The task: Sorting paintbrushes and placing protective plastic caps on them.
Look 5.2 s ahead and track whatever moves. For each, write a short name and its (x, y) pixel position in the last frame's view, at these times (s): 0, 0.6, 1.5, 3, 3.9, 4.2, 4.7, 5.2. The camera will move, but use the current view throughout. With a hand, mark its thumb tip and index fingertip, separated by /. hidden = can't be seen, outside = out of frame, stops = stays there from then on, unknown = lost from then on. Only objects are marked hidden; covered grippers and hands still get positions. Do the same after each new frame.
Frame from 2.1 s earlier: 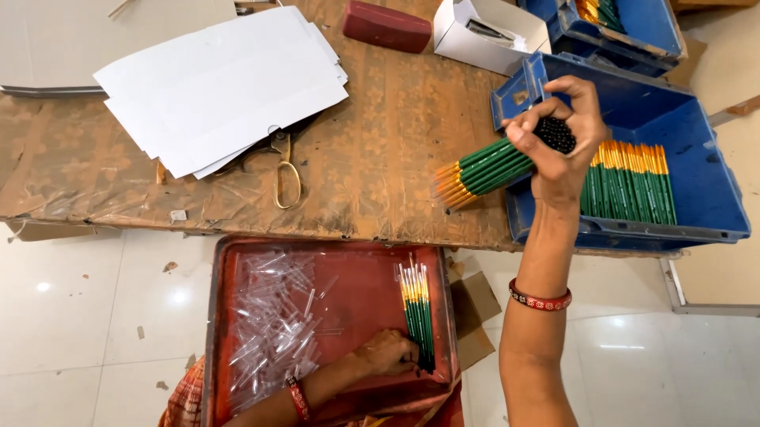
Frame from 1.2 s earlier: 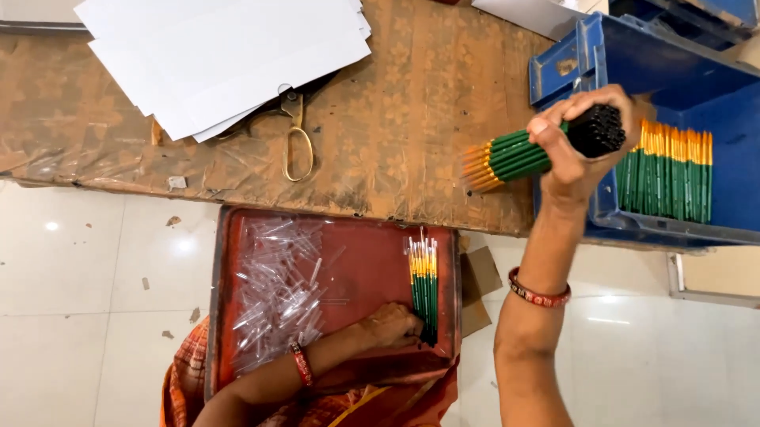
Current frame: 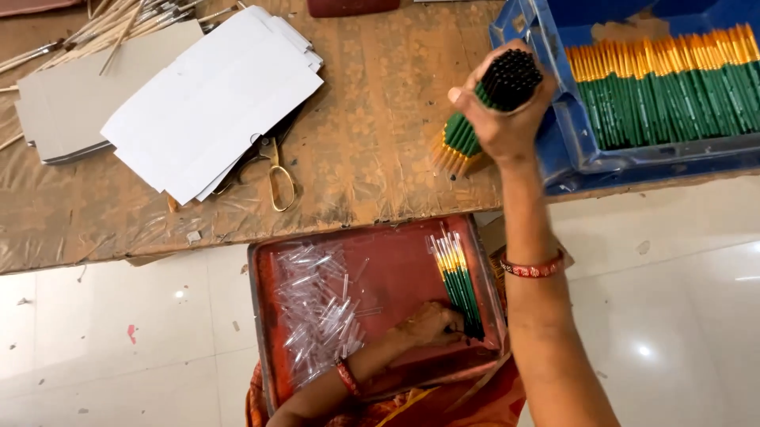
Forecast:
bundle of green paintbrushes: (481, 113) (429, 244) (431, 115) (435, 108) (427, 101) (421, 104) (416, 101) (423, 99)
pair of green paintbrushes: hidden hidden hidden hidden hidden hidden (359, 96) (332, 100)
left hand: (458, 338)/(461, 330) (438, 223)/(455, 227) (461, 157)/(414, 57) (391, 112)/(397, 112) (376, 97)/(401, 115) (377, 98)/(400, 123) (369, 90)/(386, 125) (332, 80)/(368, 75)
right hand: (455, 92)/(480, 71) (386, 313)/(398, 309) (403, 150)/(408, 137) (407, 146)/(421, 111) (392, 153)/(399, 124) (388, 153)/(395, 125) (381, 154)/(393, 113) (385, 154)/(395, 123)

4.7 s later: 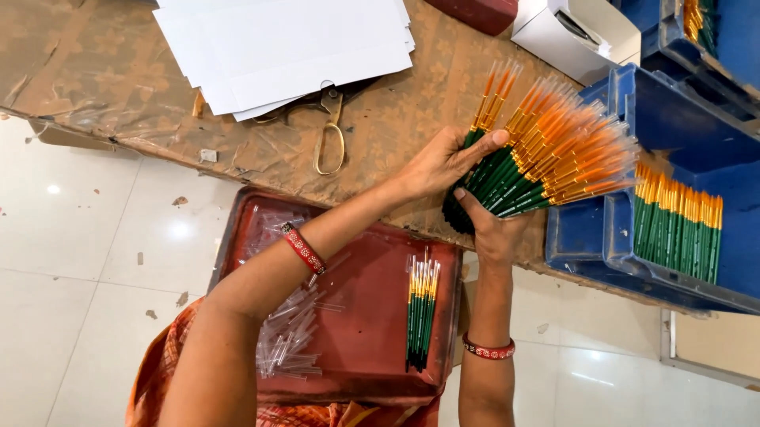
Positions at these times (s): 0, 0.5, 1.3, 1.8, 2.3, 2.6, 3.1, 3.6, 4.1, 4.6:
bundle of green paintbrushes: (528, 168) (535, 170) (540, 171) (539, 171) (541, 172) (537, 172) (515, 169) (526, 172) (503, 176) (508, 170)
single green paintbrush: hidden (491, 146) (487, 141) (484, 138) (470, 121) (465, 116) (527, 111) stops
pair of green paintbrushes: (477, 130) (456, 120) (443, 116) (440, 113) (437, 106) (447, 115) hidden hidden hidden hidden
left hand: (500, 136)/(478, 168) (483, 108)/(499, 118) (496, 139)/(492, 128) (494, 138)/(486, 128) (480, 114)/(481, 98) (469, 102)/(478, 94) (506, 192)/(509, 165) (507, 172)/(509, 153) (499, 207)/(507, 133) (503, 192)/(499, 148)
right hand: (458, 191)/(495, 164) (463, 194)/(494, 174) (462, 195)/(501, 174) (462, 196)/(495, 177) (466, 194)/(491, 183) (462, 194)/(489, 181) (461, 199)/(495, 171) (479, 190)/(525, 166) (453, 199)/(483, 176) (494, 201)/(516, 171)

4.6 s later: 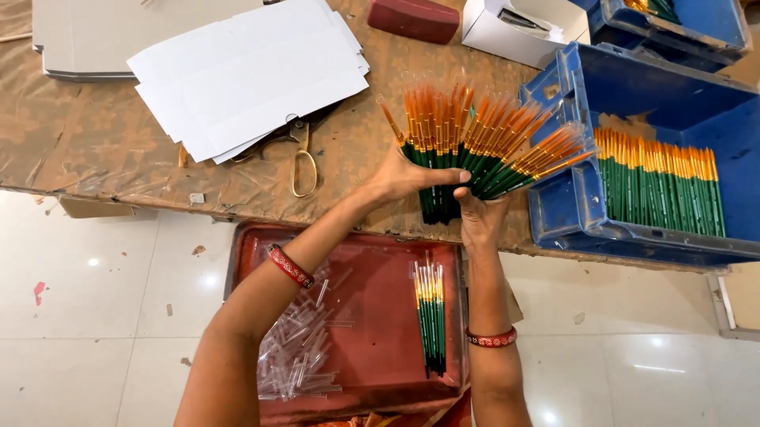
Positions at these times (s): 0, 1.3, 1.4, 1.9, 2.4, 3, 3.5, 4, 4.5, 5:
bundle of green paintbrushes: (469, 160) (466, 154) (463, 153) (460, 147) (450, 141) (447, 140) (428, 197) (495, 332) (410, 315) (399, 299)
left hand: (464, 181)/(456, 141) (457, 167)/(448, 145) (458, 170)/(451, 144) (470, 206)/(455, 116) (453, 174)/(454, 146) (447, 178)/(448, 139) (428, 258)/(438, 182) (468, 218)/(459, 192) (476, 204)/(452, 177) (476, 200)/(453, 175)
right hand: (462, 192)/(482, 159) (450, 179)/(469, 161) (438, 184)/(456, 164) (429, 182)/(472, 154) (414, 186)/(473, 153) (413, 189)/(475, 154) (408, 226)/(426, 203) (466, 331)/(479, 328) (391, 321)/(395, 321) (361, 310)/(373, 311)

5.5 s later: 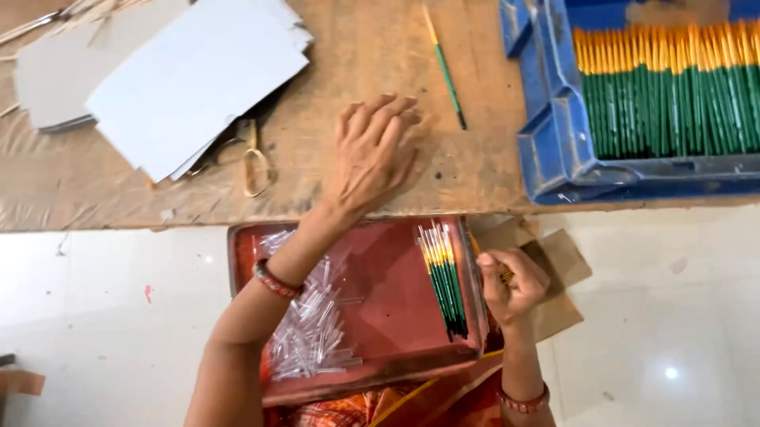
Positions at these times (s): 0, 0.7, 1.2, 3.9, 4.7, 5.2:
single green paintbrush: (444, 69) (431, 85) (423, 214) hidden hidden (443, 256)
clear plastic brush cap: hidden hidden (369, 166) (450, 319) (454, 318) (429, 260)
left hand: (416, 146)/(417, 115) (386, 100)/(370, 82) (365, 178)/(390, 161) (446, 330)/(454, 319) (449, 330)/(455, 316) (424, 269)/(432, 257)
right hand: (486, 244)/(489, 247) (419, 76)/(434, 63) (420, 200)/(411, 198) unknown

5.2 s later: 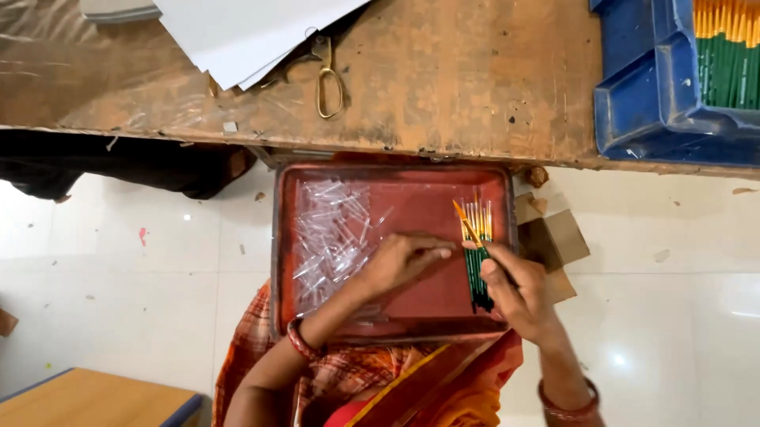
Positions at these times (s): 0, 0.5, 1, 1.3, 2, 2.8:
single green paintbrush: (481, 247) (460, 263) (455, 264) (456, 265) hidden hidden
clear plastic brush cap: (449, 249) (426, 183) (430, 189) (447, 221) hidden hidden
left hand: (444, 257)/(451, 246) (427, 196)/(441, 191) (432, 201)/(443, 201) (447, 231)/(452, 235) (435, 228)/(434, 210) (399, 185)/(396, 181)
right hand: (484, 263)/(469, 243) (456, 270)/(446, 259) (452, 269)/(442, 262) (451, 267)/(442, 262) (547, 246)/(544, 241) (580, 241)/(573, 245)

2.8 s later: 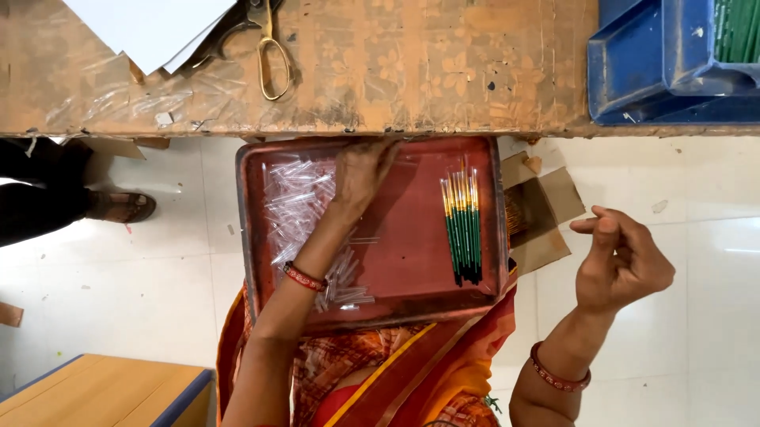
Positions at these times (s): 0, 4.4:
right hand: (605, 213)/(595, 215) (463, 223)/(457, 204)

